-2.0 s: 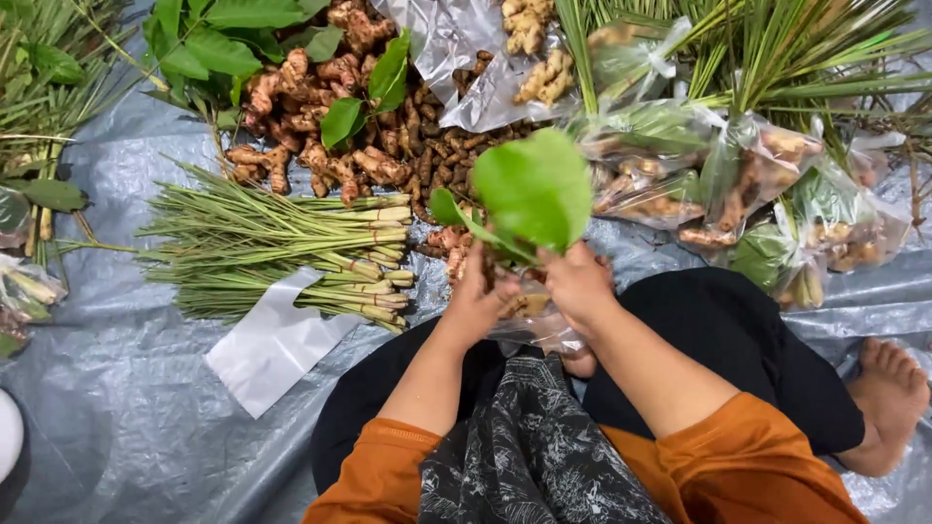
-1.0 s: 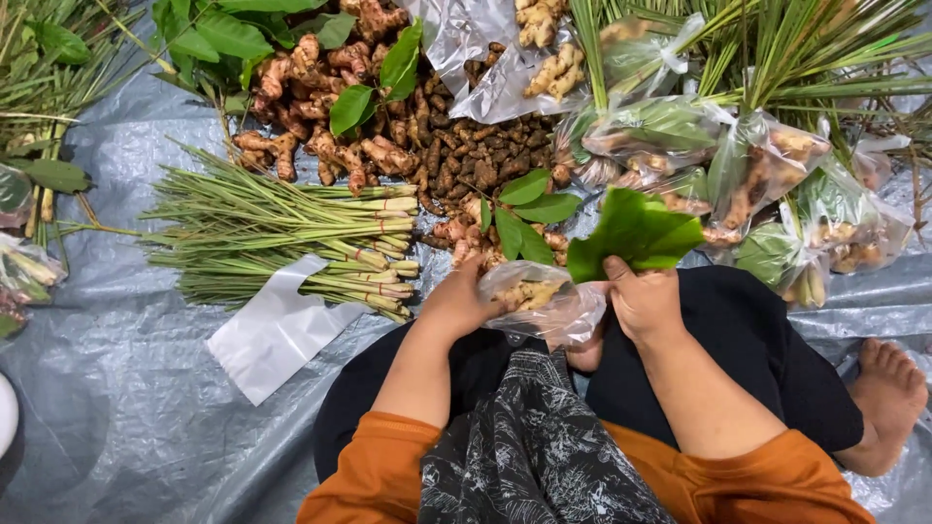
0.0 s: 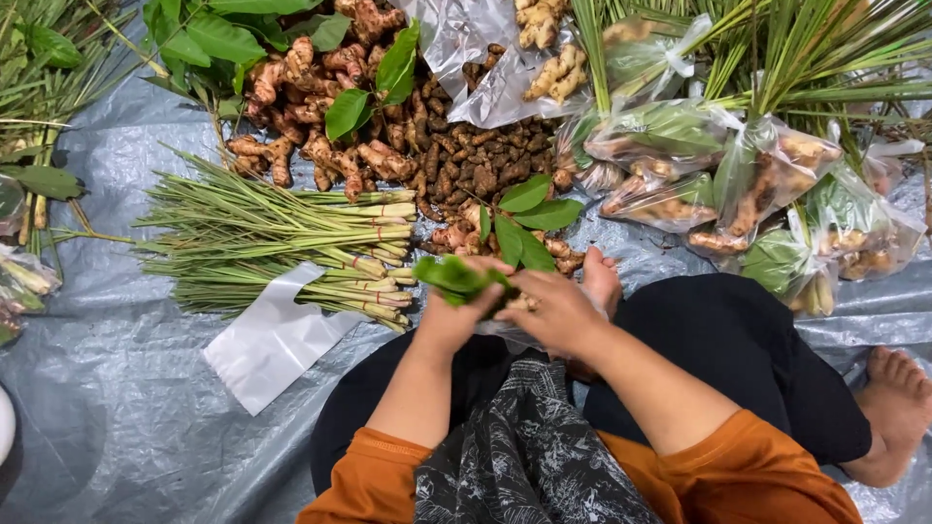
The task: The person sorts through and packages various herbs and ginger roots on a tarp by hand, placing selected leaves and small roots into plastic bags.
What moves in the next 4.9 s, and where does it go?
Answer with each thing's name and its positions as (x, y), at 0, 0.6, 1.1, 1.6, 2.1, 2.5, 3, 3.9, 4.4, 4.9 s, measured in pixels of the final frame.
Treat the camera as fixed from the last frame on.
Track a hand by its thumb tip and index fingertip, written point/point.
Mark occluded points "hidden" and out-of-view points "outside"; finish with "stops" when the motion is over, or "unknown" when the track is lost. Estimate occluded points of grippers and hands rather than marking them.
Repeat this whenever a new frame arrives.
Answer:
small clear plastic bag: (517, 332) (531, 314) (548, 318) (536, 320) (569, 350) (573, 330) (537, 333) (539, 303) (528, 300) (515, 296)
bunch of broad green leaves: (460, 277) (472, 283) (489, 303) (482, 299) (537, 350) (546, 349) (540, 344) (468, 270) stops
sprig of green leaves: (527, 220) (511, 217) (507, 147) (523, 168) (592, 232) stops
knobby reddish galangal root: hidden hidden (470, 243) (470, 243) (470, 243) (470, 243) (472, 253) (633, 201) (589, 250) (515, 297)
left hand: (504, 289)/(491, 282) (492, 321)/(468, 291) (488, 337)/(478, 312) (473, 331)/(465, 309) (528, 384)/(523, 372) (534, 381)/(534, 368) (531, 376)/(533, 361) (503, 286)/(490, 283) (484, 274)/(479, 277) (491, 281)/(486, 281)
right hand: (504, 313)/(505, 286) (498, 224)/(503, 184) (558, 104)/(549, 111) (546, 313)/(566, 273) (597, 345)/(602, 343) (580, 258)/(577, 242) (476, 249)/(468, 234) (654, 188)/(634, 178) (586, 241)/(571, 222) (535, 296)/(539, 266)

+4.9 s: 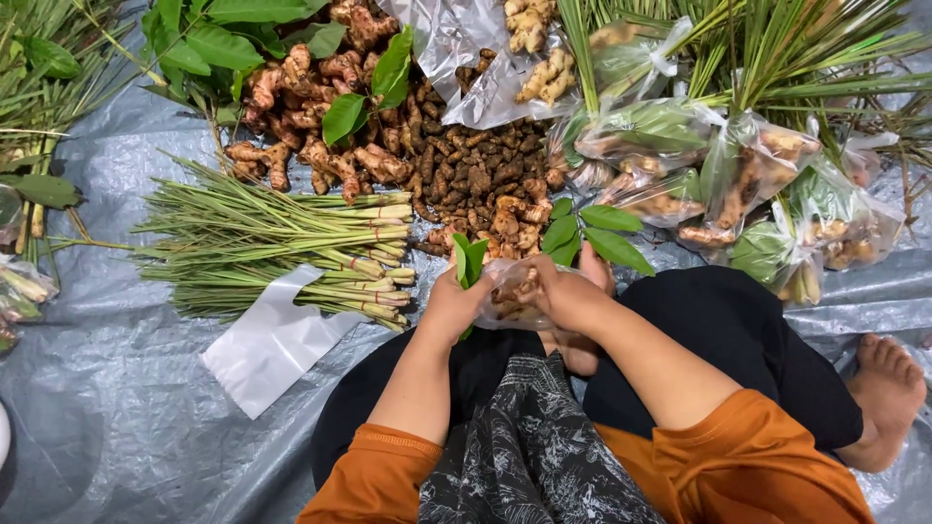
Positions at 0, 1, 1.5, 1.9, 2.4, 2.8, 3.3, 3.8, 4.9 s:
small clear plastic bag: (515, 295) (519, 309) (524, 304) (526, 300) (534, 303) (535, 298) (325, 243) (187, 317) (219, 289)
bunch of broad green leaves: (467, 263) (544, 278) (505, 298) (518, 297) (530, 290) (534, 285) (305, 247) (179, 326) (210, 296)
knobby reddish galangal root: (515, 297) (513, 306) hidden hidden hidden hidden (368, 245) hidden (258, 283)
left hand: (492, 281)/(486, 281) (522, 338)/(498, 239) (479, 281)/(485, 281) (496, 285)/(484, 273) (522, 304)/(506, 251) (514, 330)/(481, 243) (272, 303)/(154, 247) (119, 371)/(6, 378) (169, 350)/(78, 327)
right hand: (536, 296)/(539, 266) (527, 304)/(571, 251) (536, 305)/(524, 282) (546, 309)/(545, 282) (533, 325)/(533, 284) (554, 314)/(551, 275) (537, 289)/(511, 275) (419, 300)/(410, 292) (400, 249)/(397, 235)

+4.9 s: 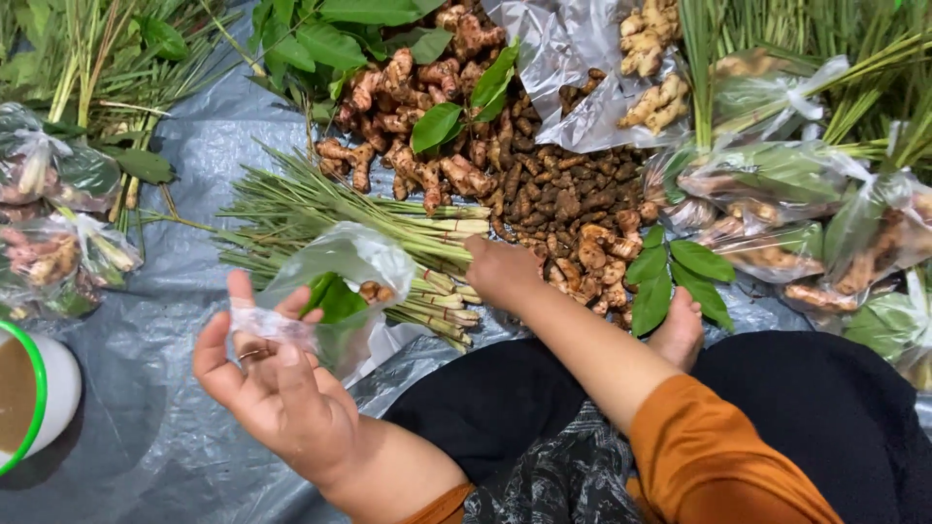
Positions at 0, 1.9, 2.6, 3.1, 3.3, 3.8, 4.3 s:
small clear plastic bag: (342, 294) (651, 305) (709, 372) (662, 359) (634, 348) (598, 335) (594, 338)
bunch of broad green leaves: (333, 300) (635, 306) (637, 326) (638, 341) (636, 334) (603, 326) (594, 331)
small lemongrass bundle: (430, 247) (614, 279) (671, 377) (582, 322) (586, 318) (651, 277) (617, 286)
left hand: (292, 349)/(220, 316) (648, 294)/(655, 285) (700, 399)/(689, 351) (616, 348)/(592, 335) (642, 343)/(604, 333) (533, 337)/(522, 322) (557, 363)/(556, 360)
right hand: (478, 265)/(476, 250) (671, 301)/(688, 255) (712, 354)/(704, 323) (698, 325)/(683, 324) (651, 344)/(653, 331) (639, 311)/(643, 320) (611, 318)/(627, 328)

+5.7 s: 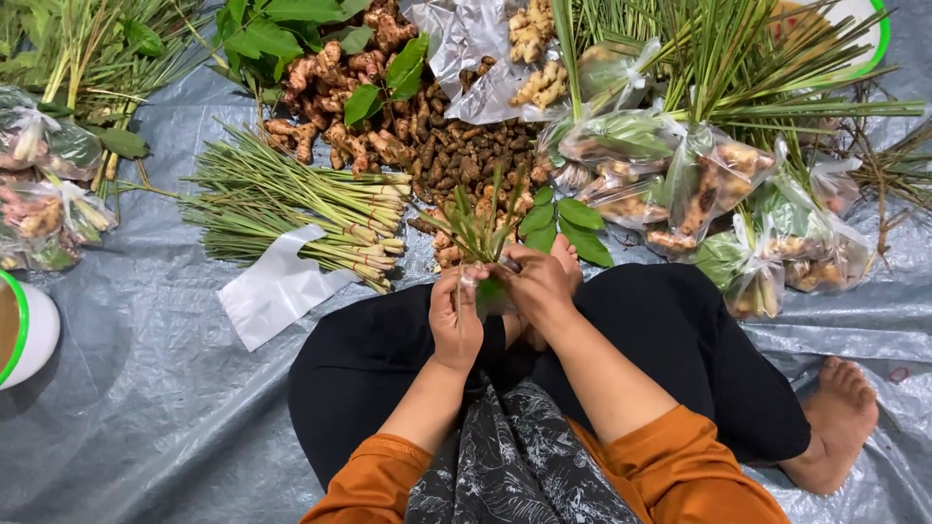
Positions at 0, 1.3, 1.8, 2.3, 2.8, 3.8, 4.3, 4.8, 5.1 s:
small clear plastic bag: (495, 295) (504, 295) (509, 294) (507, 288) (507, 295) (510, 297) (512, 292) (516, 286) (512, 283)
bunch of broad green leaves: (491, 290) (503, 287) (506, 282) (507, 285) hidden hidden hidden (498, 265) (501, 264)
small lemongrass bundle: (481, 233) (471, 215) (477, 210) (460, 214) (470, 211) (452, 227) (447, 233) (501, 166) (472, 178)
left hand: (469, 282)/(475, 286) (479, 270)/(496, 255) (485, 270)/(500, 257) (485, 263)/(496, 263) (502, 267)/(508, 261) (497, 277)/(493, 270) (496, 280)/(493, 274) (492, 282)/(485, 256) (496, 266)/(503, 264)
right hand: (495, 266)/(504, 266) (520, 266)/(513, 253) (520, 264)/(519, 253) (515, 265)/(508, 247) (516, 276)/(507, 253) (506, 281)/(510, 275) (504, 283)/(507, 281) (525, 266)/(532, 263) (508, 279)/(517, 248)

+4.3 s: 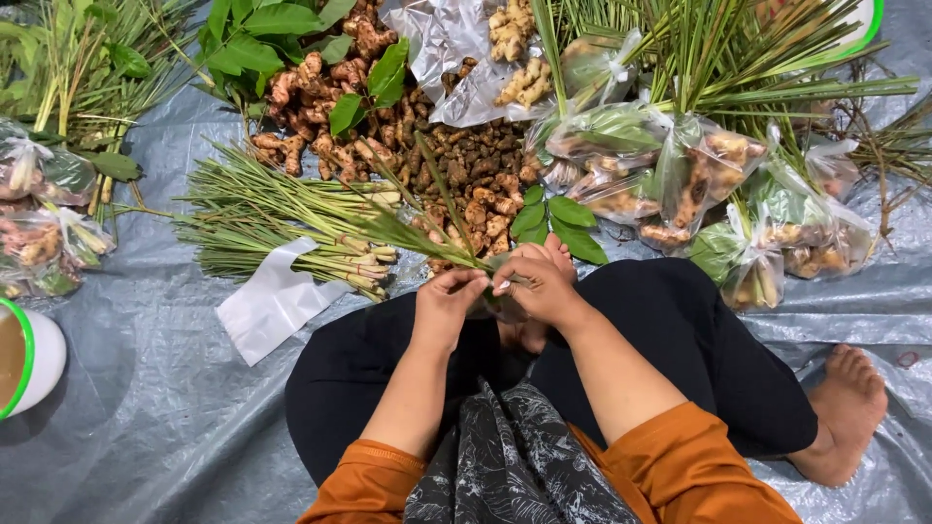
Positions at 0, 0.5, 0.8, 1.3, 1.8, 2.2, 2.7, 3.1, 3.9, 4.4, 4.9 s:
small clear plastic bag: (502, 295) (507, 289) (503, 286) (499, 276) (499, 275) (498, 279) (496, 283) (501, 293) (510, 290) (505, 293) (503, 281)
small lemongrass bundle: (434, 240) (485, 168) (457, 183) (450, 185) (449, 225) (434, 226) (440, 216) (417, 245) (431, 237) (427, 240) (418, 249)
left hand: (486, 284)/(483, 278) (482, 286)/(474, 261) (486, 270)/(493, 267) (463, 268)/(466, 267) (452, 265)/(457, 266) (465, 263)/(477, 265) (465, 262)/(490, 264) (497, 277)/(504, 269) (503, 287)/(507, 278) (492, 277)/(482, 269) (492, 273)/(489, 265)
right hand: (494, 287)/(497, 285) (515, 269)/(523, 265) (498, 283)/(506, 251) (524, 261)/(526, 253) (539, 256)/(547, 252) (512, 263)/(510, 249) (502, 273)/(494, 256) (501, 273)/(495, 257) (510, 266)/(513, 266) (494, 282)/(505, 275) (490, 278)/(502, 271)

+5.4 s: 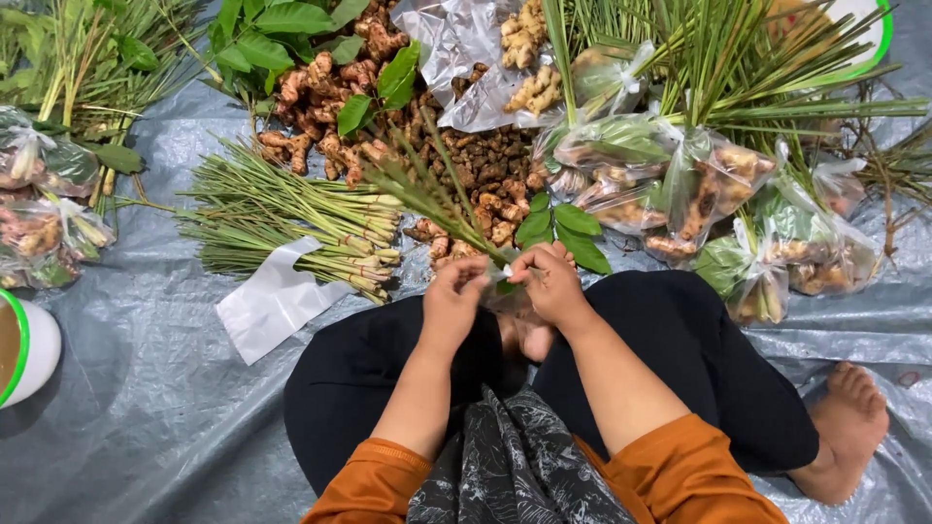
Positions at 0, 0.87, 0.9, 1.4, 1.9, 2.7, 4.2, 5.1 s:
small clear plastic bag: (505, 291) (499, 289) (498, 289) (499, 285) (492, 286) (596, 236) (607, 258) (580, 287)
small lemongrass bundle: (444, 211) (415, 265) (413, 268) (417, 249) (419, 251) (706, 186) (745, 229) (589, 234)
left hand: (489, 281)/(484, 268) (493, 287)/(481, 289) (489, 287)/(473, 292) (445, 275)/(423, 287) (459, 278)/(436, 280) (546, 282)/(546, 269) (576, 223)/(584, 246) (574, 283)/(584, 288)
right hand: (509, 277)/(514, 278) (494, 293)/(502, 288) (492, 293)/(502, 288) (515, 256)/(528, 261) (525, 270)/(527, 269) (609, 231)/(607, 238) (662, 201)/(651, 220) (570, 249)/(566, 251)

